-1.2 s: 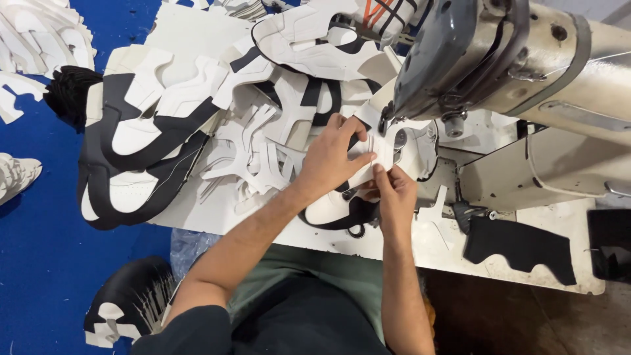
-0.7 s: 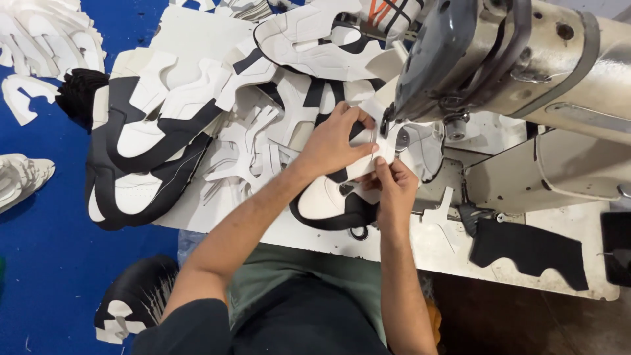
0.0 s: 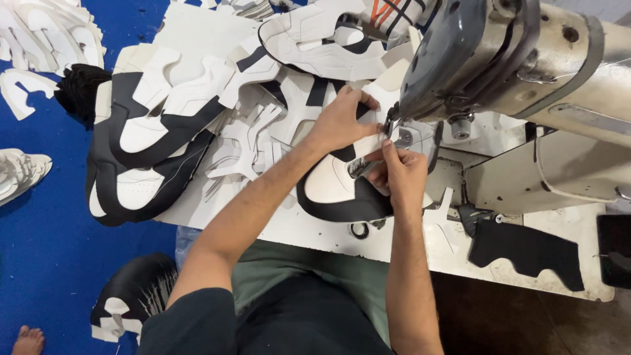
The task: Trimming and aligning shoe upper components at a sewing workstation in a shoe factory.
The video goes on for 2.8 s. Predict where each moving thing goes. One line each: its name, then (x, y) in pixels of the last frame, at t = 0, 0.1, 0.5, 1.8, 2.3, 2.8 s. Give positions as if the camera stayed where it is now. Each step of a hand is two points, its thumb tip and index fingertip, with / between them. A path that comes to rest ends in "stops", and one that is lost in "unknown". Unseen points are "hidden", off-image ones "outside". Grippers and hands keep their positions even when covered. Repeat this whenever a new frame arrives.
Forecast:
black and white shoe upper: (360, 158) (363, 157) (377, 172) (378, 167) stops
left hand: (380, 132)/(374, 109) (378, 135)/(368, 112) (366, 155)/(353, 133) (345, 158)/(327, 132) (317, 61)/(348, 77) (274, 150)/(279, 146)
right hand: (387, 140)/(370, 156) (389, 143)/(376, 159) (582, 187)/(625, 177) (549, 211)/(603, 194) (504, 218)/(529, 205) (562, 272)/(581, 264)

